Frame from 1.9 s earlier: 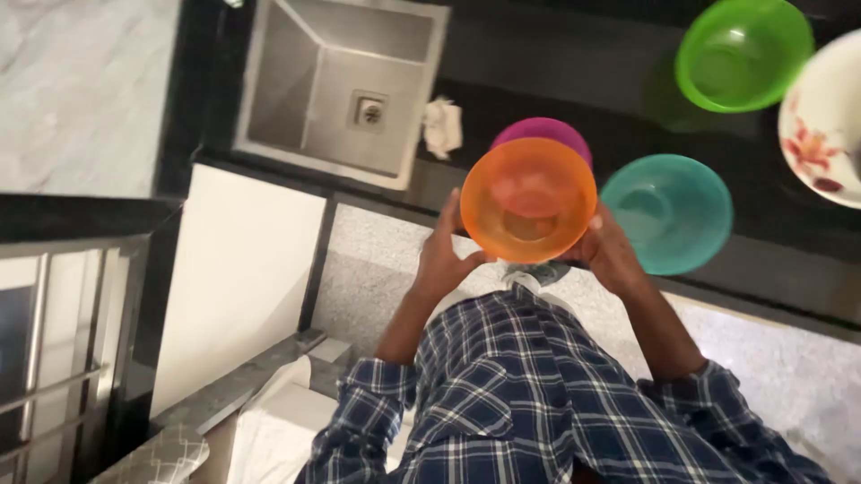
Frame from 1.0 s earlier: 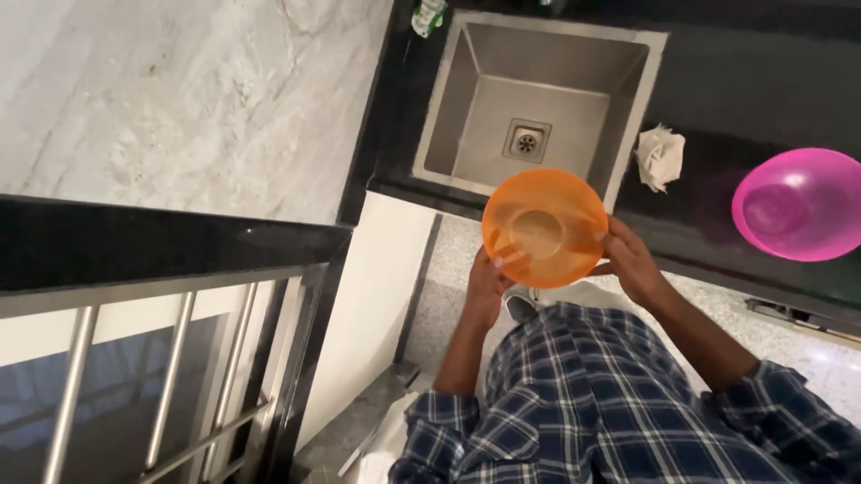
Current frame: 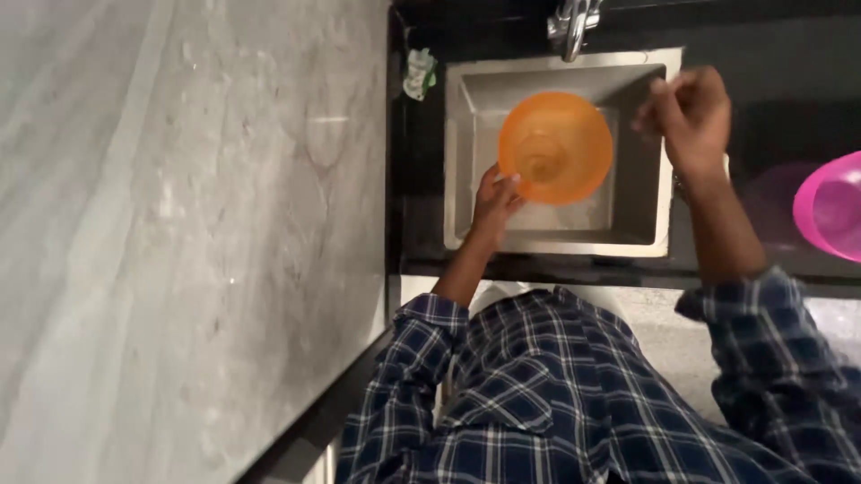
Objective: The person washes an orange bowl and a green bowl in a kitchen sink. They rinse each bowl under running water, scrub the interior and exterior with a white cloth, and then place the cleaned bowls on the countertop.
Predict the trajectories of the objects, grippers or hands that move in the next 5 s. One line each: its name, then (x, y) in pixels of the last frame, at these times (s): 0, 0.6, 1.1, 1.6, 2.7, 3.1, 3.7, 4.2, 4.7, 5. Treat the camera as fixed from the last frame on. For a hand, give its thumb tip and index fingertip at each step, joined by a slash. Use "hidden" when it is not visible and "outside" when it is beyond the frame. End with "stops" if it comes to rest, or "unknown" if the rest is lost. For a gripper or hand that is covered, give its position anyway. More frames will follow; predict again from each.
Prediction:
orange plastic bowl: (556, 148) (553, 96) (550, 88) (550, 94) (538, 127) (557, 152) (570, 149) (591, 194) (611, 186) (601, 188)
chrome faucet handle: (592, 17) (610, 17) (607, 27) (605, 25) hidden hidden (596, 29) (596, 29) hidden hidden
left hand: (515, 180)/(507, 164) (509, 122)/(505, 114) (512, 118)/(504, 108) (512, 124)/(504, 110) (507, 158)/(487, 121) (528, 169)/(508, 132) (537, 198)/(503, 145) (545, 200)/(537, 183) (565, 218)/(554, 183) (553, 195)/(543, 190)
right hand: (659, 86)/(671, 96) outside outside (581, 1)/(571, 1) (622, 37)/(619, 49) (548, 227)/(552, 192) (554, 207)/(539, 183) (607, 250)/(602, 234) (638, 251)/(683, 185) (631, 232)/(666, 181)

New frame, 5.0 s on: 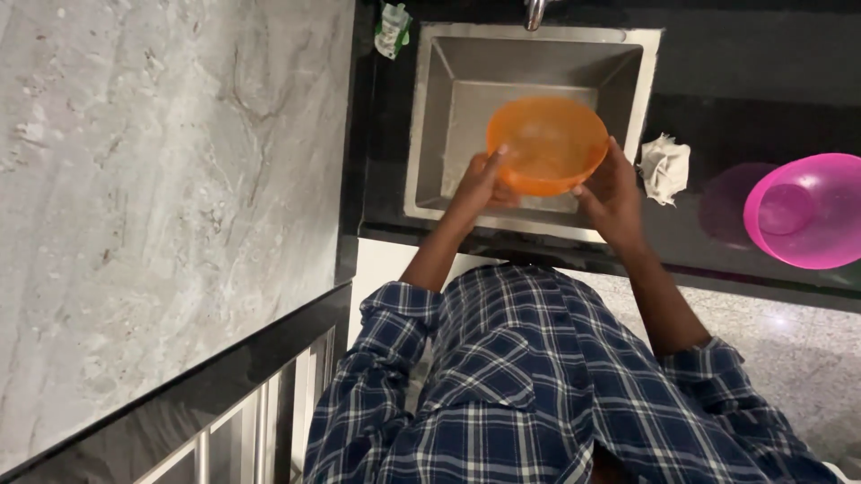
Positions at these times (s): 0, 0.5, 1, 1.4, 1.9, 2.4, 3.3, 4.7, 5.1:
orange plastic bowl: (548, 145) (536, 181) (534, 131) (521, 116) (542, 100) (548, 124) (530, 124) (517, 135) (527, 139)
left hand: (501, 151)/(496, 149) (480, 177)/(510, 216) (493, 150)/(504, 155) (485, 123)/(478, 102) (511, 158)/(479, 105) (502, 160)/(472, 112) (501, 158)/(493, 131) (479, 142)/(477, 128) (502, 164)/(491, 146)
right hand: (572, 189)/(607, 137) (559, 173)/(586, 141) (548, 185)/(577, 137) (521, 195)/(527, 140) (506, 161)/(499, 135) (527, 188)/(516, 160) (493, 176)/(484, 148) (502, 198)/(491, 174) (496, 195)/(494, 185)

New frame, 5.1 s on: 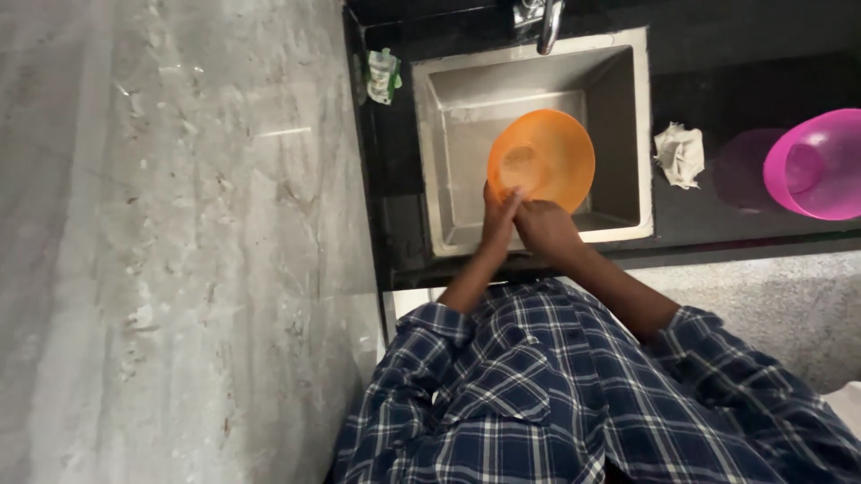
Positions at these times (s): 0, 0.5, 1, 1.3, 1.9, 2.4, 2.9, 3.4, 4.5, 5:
orange plastic bowl: (541, 161) (551, 162) (551, 163) (549, 171) (500, 136) (489, 98) (497, 73) (501, 62) (504, 71) (504, 74)
left hand: (520, 189)/(503, 171) (533, 201)/(509, 176) (501, 176)/(496, 161) (490, 171)/(494, 167) (496, 150)/(490, 134) (489, 103)/(484, 94) (496, 81)/(490, 64) (499, 67)/(495, 52) (496, 69)/(499, 60) (462, 64)/(469, 67)
right hand: (521, 222)/(516, 212) (533, 228)/(525, 213) (579, 188)/(569, 179) (609, 158)/(578, 145) outside outside outside outside (527, 44)/(523, 30) (546, 67)/(535, 41)

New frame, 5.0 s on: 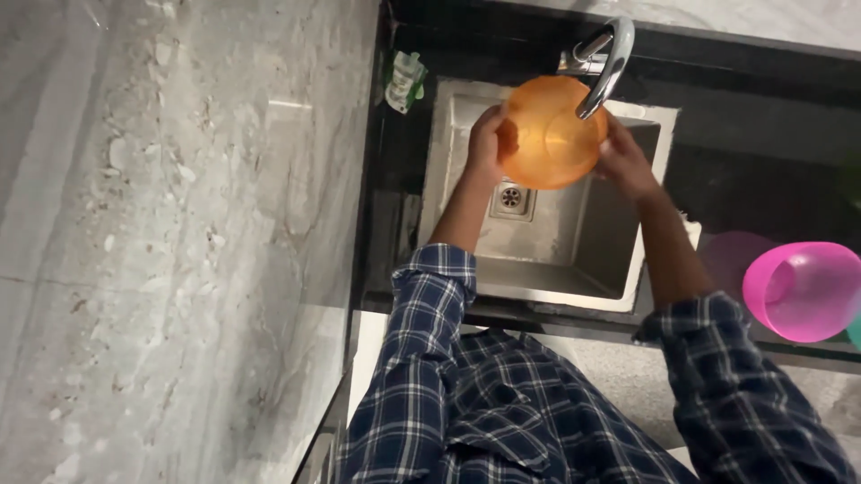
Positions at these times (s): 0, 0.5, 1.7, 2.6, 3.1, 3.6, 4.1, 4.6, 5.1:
orange plastic bowl: (552, 132) (565, 137) (561, 123) (574, 126) (572, 129) (556, 131) (554, 151) (556, 162) (517, 253)
left hand: (508, 105)/(514, 109) (565, 137)/(543, 88) (559, 152)/(535, 92) (560, 154)/(531, 93) (570, 136)/(570, 82) (532, 129)/(509, 113) (504, 121)/(522, 132) (513, 177)/(516, 125) (504, 278)/(479, 232)
right hand: (604, 145)/(595, 109) (583, 169)/(617, 129) (570, 154)/(600, 129) (585, 157)/(595, 141) (579, 159)/(580, 149) (567, 142)/(592, 124) (565, 192)/(595, 148) (561, 227)/(560, 199) (514, 307)/(500, 284)

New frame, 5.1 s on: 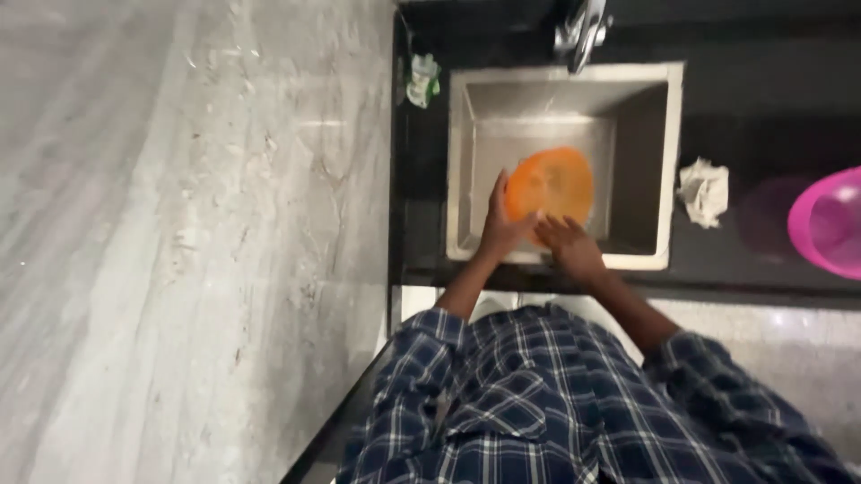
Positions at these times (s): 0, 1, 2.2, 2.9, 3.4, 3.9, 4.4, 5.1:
orange plastic bowl: (549, 191) (586, 206) (582, 212) (579, 221) (590, 207) (573, 200) (589, 187) (567, 181)
left hand: (539, 214)/(508, 174) (543, 219)/(524, 194) (548, 224)/(537, 204) (548, 227)/(533, 202) (551, 226)/(530, 195) (550, 225)/(524, 195) (523, 202)/(535, 191) (560, 203)/(555, 178)
right hand: (554, 249)/(537, 228) (598, 266)/(588, 250) (600, 275)/(578, 258) (600, 277)/(572, 256) (584, 263)/(569, 237) (572, 253)/(562, 240) (652, 201)/(631, 179) (698, 196)/(727, 170)

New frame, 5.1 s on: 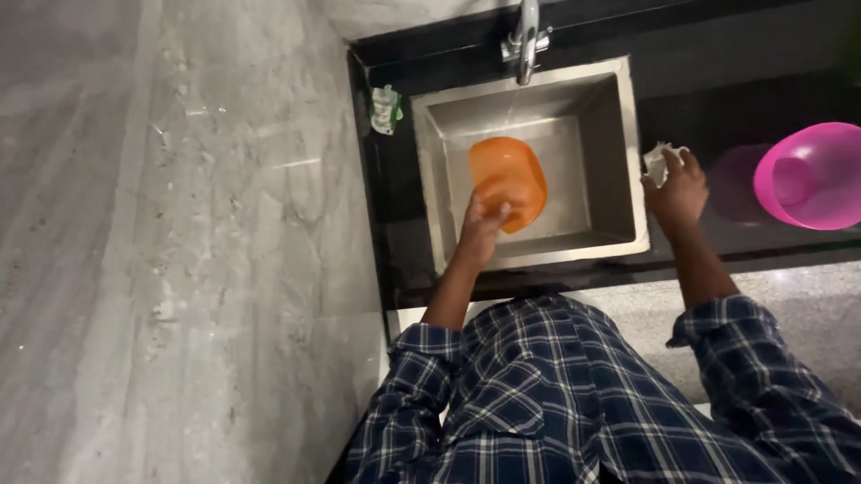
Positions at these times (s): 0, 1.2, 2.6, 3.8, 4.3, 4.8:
orange plastic bowl: (510, 181) (532, 191) (522, 215) (545, 222) (552, 211) (558, 206)
crumpled white cloth: (662, 163) (533, 200) (532, 206) (539, 196) (568, 177) (571, 157)
left hand: (506, 203)/(499, 180) (525, 213)/(522, 181) (531, 223)/(523, 194) (549, 236)/(542, 200) (549, 226)/(540, 196) (545, 222)/(533, 202)
right hand: (644, 176)/(665, 147) (536, 217)/(527, 195) (546, 229)/(529, 211) (546, 211)/(536, 187) (567, 181)/(566, 160) (579, 163)/(571, 147)

